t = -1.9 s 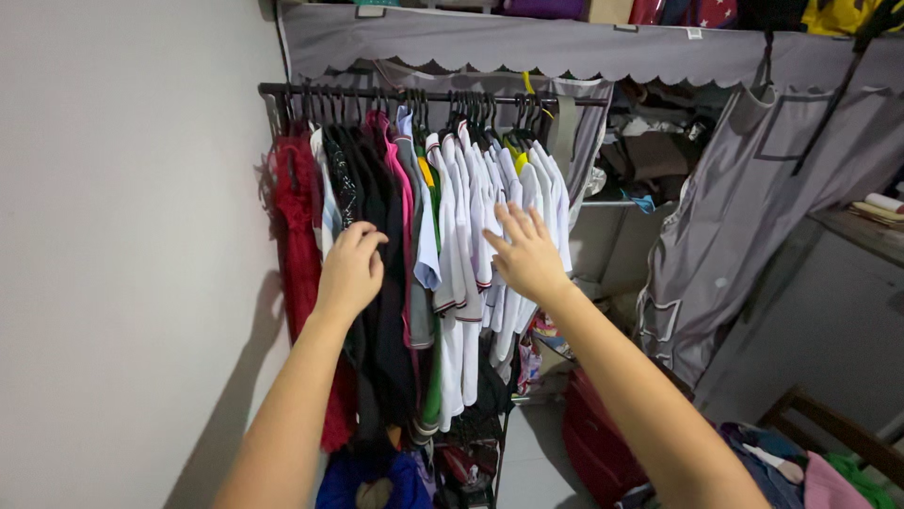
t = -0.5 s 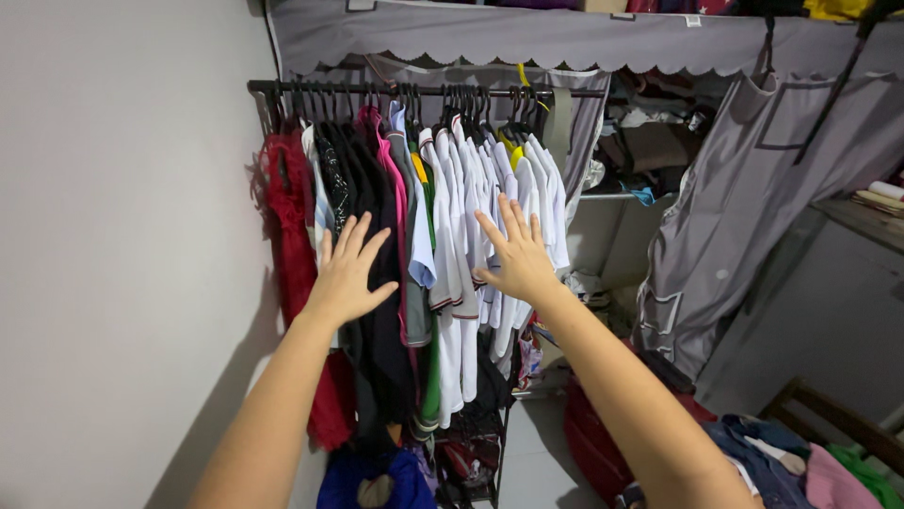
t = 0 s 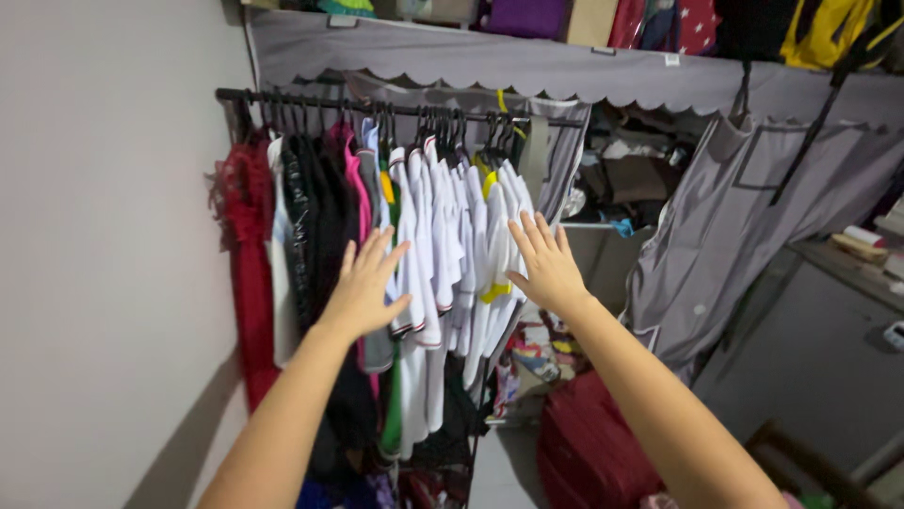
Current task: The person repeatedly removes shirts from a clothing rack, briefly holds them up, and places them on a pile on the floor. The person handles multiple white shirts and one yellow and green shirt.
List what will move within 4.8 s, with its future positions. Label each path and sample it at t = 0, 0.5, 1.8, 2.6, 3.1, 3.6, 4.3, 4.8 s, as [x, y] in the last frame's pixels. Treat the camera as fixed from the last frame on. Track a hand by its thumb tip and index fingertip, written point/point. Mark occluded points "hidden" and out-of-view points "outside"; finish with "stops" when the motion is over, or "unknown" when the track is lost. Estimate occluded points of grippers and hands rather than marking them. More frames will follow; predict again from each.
white T-shirt with red label on hanger: [523, 212] [531, 234] [579, 258] [798, 458] outside outside [794, 495] outside
left hand: [408, 299]/[405, 244] [484, 254]/[484, 198] [553, 222]/[554, 181] [704, 355]/[697, 354] [716, 420]/[712, 411] [729, 468]/[727, 436] [754, 464]/[761, 434] [744, 471]/[753, 443]
right hand: [510, 277]/[513, 221] [536, 209]/[541, 204] [684, 236]/[677, 247] [889, 452]/[898, 441] outside outside outside outside

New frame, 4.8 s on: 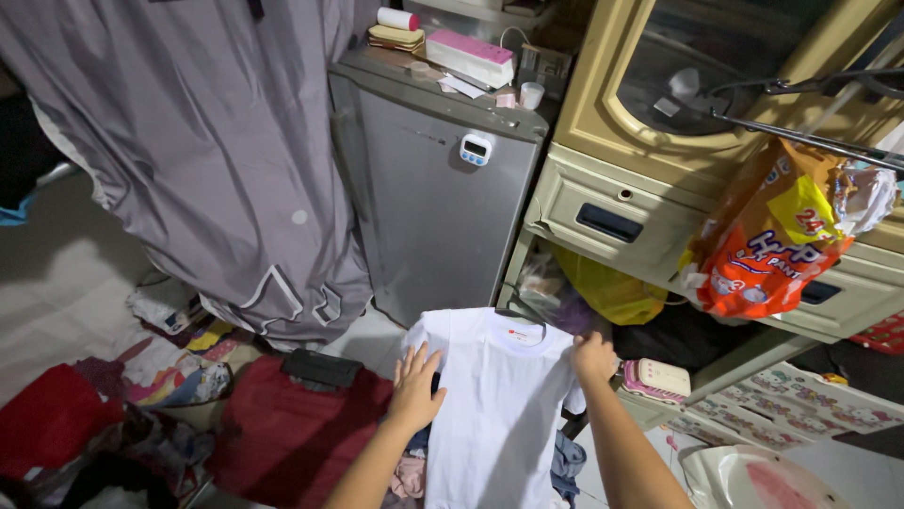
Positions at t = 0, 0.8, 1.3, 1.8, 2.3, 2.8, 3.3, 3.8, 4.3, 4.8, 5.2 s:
white T-shirt with red label on hanger: [492, 403] outside stops
plain white T-shirt on hanger: hidden hidden hidden hidden outside hidden hidden hidden outside [450, 445] [501, 402]
left hand: [444, 392]/[438, 352] [434, 427]/[422, 368] outside/[238, 489] outside unknown
right hand: [576, 336]/[588, 336] [515, 364]/[544, 316] outside/[376, 444] unknown

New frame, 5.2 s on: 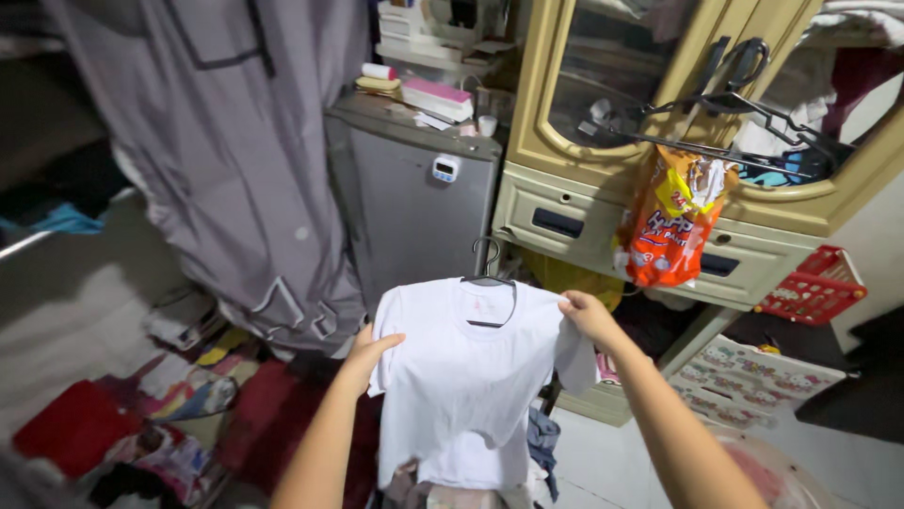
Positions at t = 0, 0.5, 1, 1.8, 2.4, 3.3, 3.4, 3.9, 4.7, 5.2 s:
plain white T-shirt on hanger: [466, 368] [481, 370] [475, 377] [475, 380] [467, 383] [453, 469] stops
left hand: [401, 338]/[396, 324] [406, 336]/[403, 317] [443, 371]/[435, 359] [431, 412]/[435, 397] [436, 400]/[428, 369] [158, 390]/[128, 346] [60, 424]/[15, 374] unknown
right hand: [560, 306]/[556, 307] [549, 301]/[548, 302] [528, 307]/[525, 310] [534, 317]/[537, 314] [523, 321]/[533, 296] [320, 341]/[299, 275] [243, 364]/[204, 299] outside outside outside

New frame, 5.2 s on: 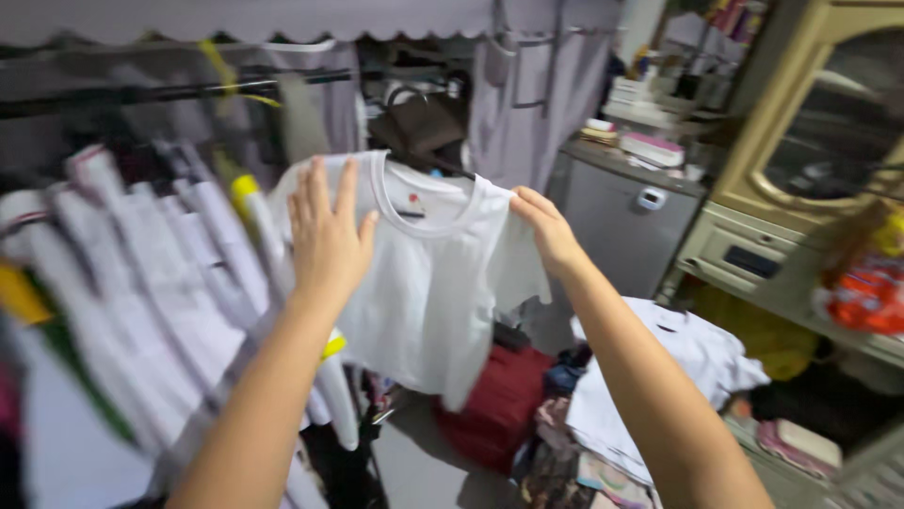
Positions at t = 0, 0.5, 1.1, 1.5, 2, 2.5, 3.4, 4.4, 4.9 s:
white T-shirt with red label on hanger: [417, 283] [564, 316] [664, 323] [660, 363] [650, 370] [645, 364] [676, 375] stops
white shirt with yellow trim on hanger: [304, 318] hidden hidden hidden hidden hidden hidden [308, 306] [365, 287]
left hand: [375, 217]/[348, 163] [488, 233]/[481, 230] [586, 267]/[578, 268] [609, 292]/[601, 291] [616, 339]/[615, 313] [614, 352]/[614, 322] [522, 273]/[525, 244] [273, 269]/[247, 221] [312, 258]/[303, 205]
right hand: [516, 202]/[503, 203] [651, 251]/[652, 249] [741, 297]/[739, 305] [740, 326]/[743, 324] [724, 340]/[724, 339] [687, 339]/[707, 317] [548, 269]/[562, 231] [292, 233]/[303, 229] [426, 209]/[416, 205]

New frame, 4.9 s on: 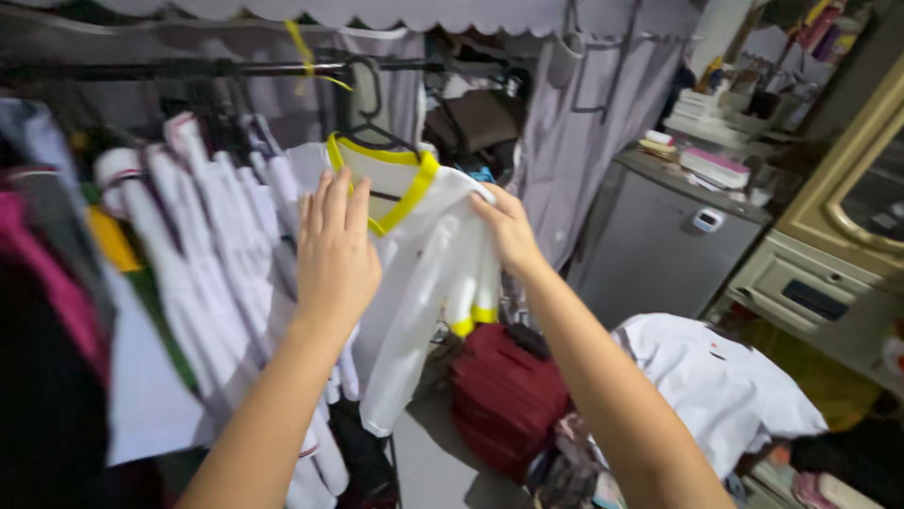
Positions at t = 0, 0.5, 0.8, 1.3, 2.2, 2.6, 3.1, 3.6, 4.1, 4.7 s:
white shirt with yellow trim on hanger: [410, 269] [561, 319] [644, 339] [718, 373] [686, 382] [689, 381] [715, 397] stops
white collared blouse on hanger: hidden hidden hidden hidden hidden hidden hidden hidden [311, 236] [322, 271]
left hand: [362, 234]/[361, 180] [478, 232]/[475, 214] [560, 260]/[554, 255] [647, 308]/[638, 301] [655, 360]/[662, 332] [658, 355]/[667, 324] [623, 320]/[637, 287] [502, 268]/[505, 238] [361, 254]/[352, 205] [300, 261]/[274, 206]
right hand: [474, 200]/[464, 194] [653, 269]/[638, 262] [723, 307]/[719, 301] [806, 362]/[804, 366] [735, 364]/[760, 350] [712, 361]/[737, 338] [680, 312]/[701, 272] [550, 273]/[564, 218] [380, 252]/[390, 192] [304, 203]/[311, 199]

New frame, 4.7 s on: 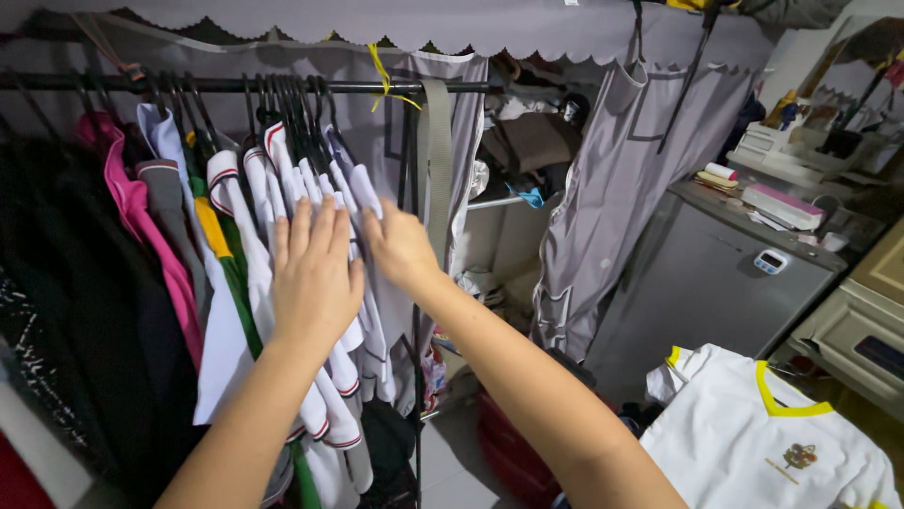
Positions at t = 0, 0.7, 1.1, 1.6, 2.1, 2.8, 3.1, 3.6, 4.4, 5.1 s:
white collared blouse on hanger: [374, 276] [461, 280] [573, 341] [693, 376] [769, 409] [733, 449] [726, 447] [731, 448] [760, 446] [760, 446]
left hand: [356, 264]/[340, 210] [426, 274]/[408, 221] [495, 252]/[463, 213] [618, 293]/[605, 279] [654, 319]/[634, 303] [654, 433]/[644, 407] [667, 458]/[663, 416] [652, 446]/[651, 406] [548, 361]/[553, 334] [420, 306]/[420, 262]
right hand: [365, 210]/[372, 207] [530, 226]/[520, 218] [684, 303]/[664, 293] [784, 376]/[785, 368] [874, 399]/[867, 396] [823, 429]/[819, 432] [788, 438]/[808, 417] [773, 421]/[797, 392] [621, 355]/[635, 311] [440, 299]/[454, 247]

